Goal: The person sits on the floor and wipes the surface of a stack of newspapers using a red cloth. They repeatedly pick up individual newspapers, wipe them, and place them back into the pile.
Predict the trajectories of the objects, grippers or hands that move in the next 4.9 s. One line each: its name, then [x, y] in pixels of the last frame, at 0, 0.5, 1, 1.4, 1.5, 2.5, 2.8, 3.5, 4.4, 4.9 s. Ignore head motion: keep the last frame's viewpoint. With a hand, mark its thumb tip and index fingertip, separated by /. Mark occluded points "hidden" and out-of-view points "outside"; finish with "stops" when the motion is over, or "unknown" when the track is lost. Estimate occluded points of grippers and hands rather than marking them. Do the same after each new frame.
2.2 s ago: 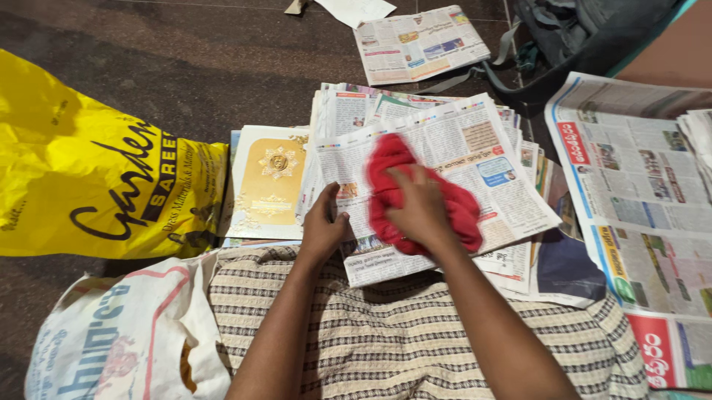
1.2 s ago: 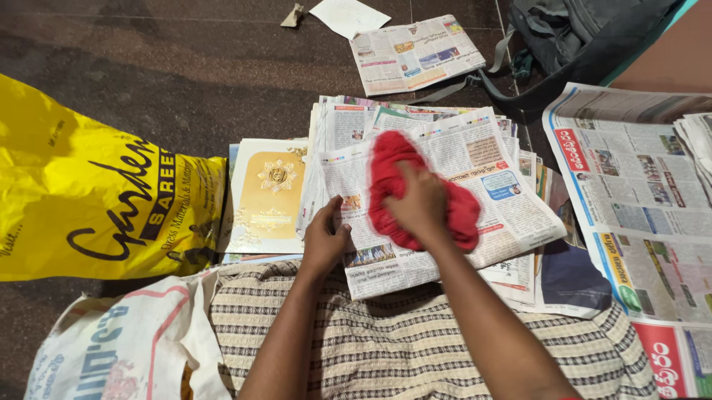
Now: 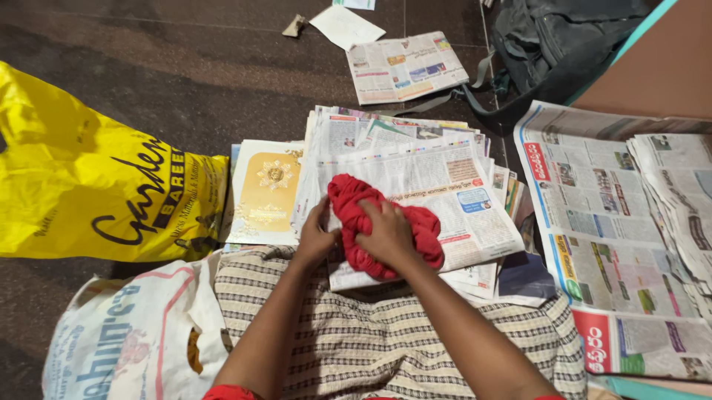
red cloth: [382, 227] [468, 216] [471, 197] [369, 223] [376, 225] [512, 198] [440, 209] [447, 219] stops
folded newspaper with red and orange ads: [423, 211] [411, 203] [411, 187] [414, 193] [415, 195] [385, 158] [366, 80] [430, 178] [417, 179] [418, 190]
left hand: [339, 228]/[329, 195] [337, 223]/[332, 193] [350, 234]/[336, 184] [339, 235]/[335, 205] [340, 235]/[335, 203] [318, 210]/[319, 186] [289, 183]/[278, 155] [289, 175]/[323, 176] [309, 173]/[330, 171] [319, 185]/[312, 170]
right hand: [363, 235]/[367, 199] [443, 216]/[463, 183] [450, 198]/[472, 169] [346, 247]/[353, 208] [357, 247]/[363, 209] [498, 207]/[528, 178] [422, 209]/[438, 185] [515, 171]/[548, 146] [497, 202]/[493, 196] [480, 225]/[494, 201]

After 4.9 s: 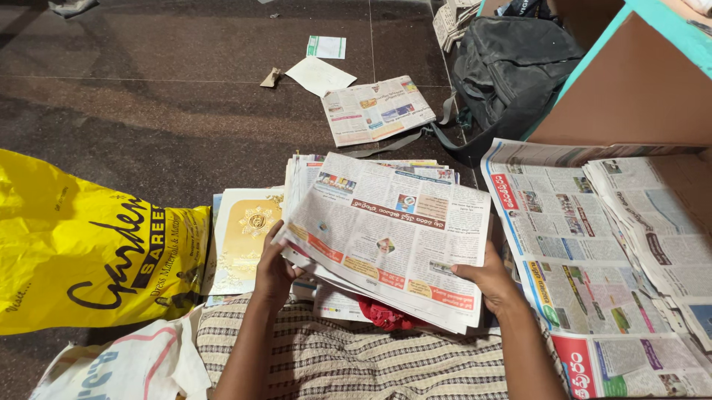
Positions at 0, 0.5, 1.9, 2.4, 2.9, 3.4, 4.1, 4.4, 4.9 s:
red cloth: [389, 314] [389, 314] [438, 255] [430, 256] [425, 258] [423, 261] [420, 266] [424, 276] [426, 265]
folded newspaper with red and orange ads: [389, 239] [390, 236] [673, 218] [671, 218] [668, 229] [691, 236] [647, 220] stops
folded newspaper with blue strip: [350, 302] [350, 302] [350, 302] [350, 302] [350, 302] [350, 302] [377, 247] [388, 252] [386, 250]
left hand: [290, 243]/[284, 224] [302, 238]/[298, 228] [400, 274]/[377, 230] [401, 270]/[378, 227] [400, 268]/[377, 228] unknown
right hand: [453, 269]/[465, 243] [469, 272]/[460, 254] [678, 279]/[658, 289] outside/[711, 314] [602, 251]/[602, 252] [601, 227]/[608, 223] [371, 287]/[384, 239] [394, 284]/[418, 230] [427, 258]/[445, 223]

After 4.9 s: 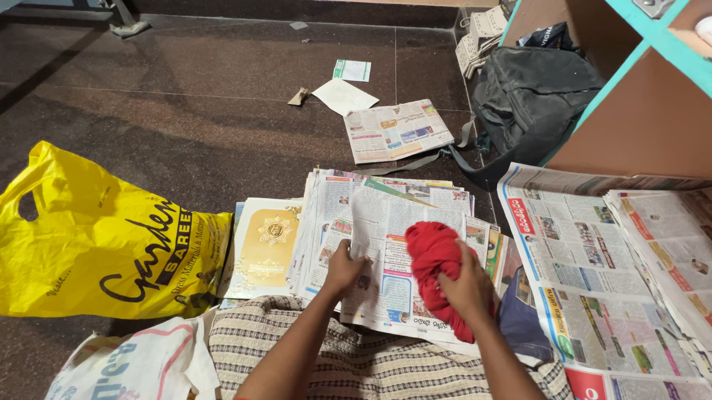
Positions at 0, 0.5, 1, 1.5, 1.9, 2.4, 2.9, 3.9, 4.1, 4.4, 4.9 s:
red cloth: [443, 273] [374, 258] [415, 233] [350, 237] [412, 211] [361, 266] [424, 274] [469, 267] [485, 264] [528, 226] [355, 264]
folded newspaper with blue strip: [403, 261] [393, 262] [384, 259] [389, 257] [383, 256] [384, 259] [388, 261] [395, 254] [401, 280] [399, 275] [404, 255]
left hand: [366, 258]/[352, 249] [347, 265]/[347, 252] [346, 267]/[343, 255] [345, 268]/[343, 258] [344, 265]/[341, 253] [346, 265]/[343, 254] [344, 267]/[344, 255] [336, 256]/[335, 260] [338, 277]/[343, 274] [334, 276]/[346, 267] [344, 284]/[345, 256]
right hand: [443, 273]/[462, 239] [380, 260]/[382, 226] [408, 236]/[412, 210] [343, 244]/[338, 217] [401, 215]/[409, 189] [354, 275]/[356, 241] [411, 281]/[419, 245] [465, 267]/[491, 243] [481, 265]/[508, 244] [520, 230]/[559, 206] [349, 272]/[347, 234]

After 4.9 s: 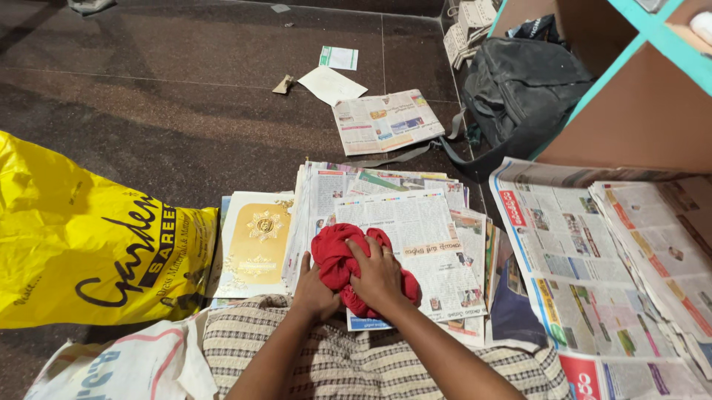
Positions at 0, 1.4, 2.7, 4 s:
red cloth: [358, 267] [435, 222] [467, 269] [445, 301]
folded newspaper with blue strip: [407, 258] [396, 261] [407, 260] [366, 241]
left hand: [346, 287]/[346, 258] [357, 286]/[346, 257] [365, 337]/[378, 286] [311, 203]/[345, 196]
right hand: [352, 275]/[350, 236] [420, 227]/[434, 198] [461, 271]/[485, 242] [452, 245]/[442, 242]

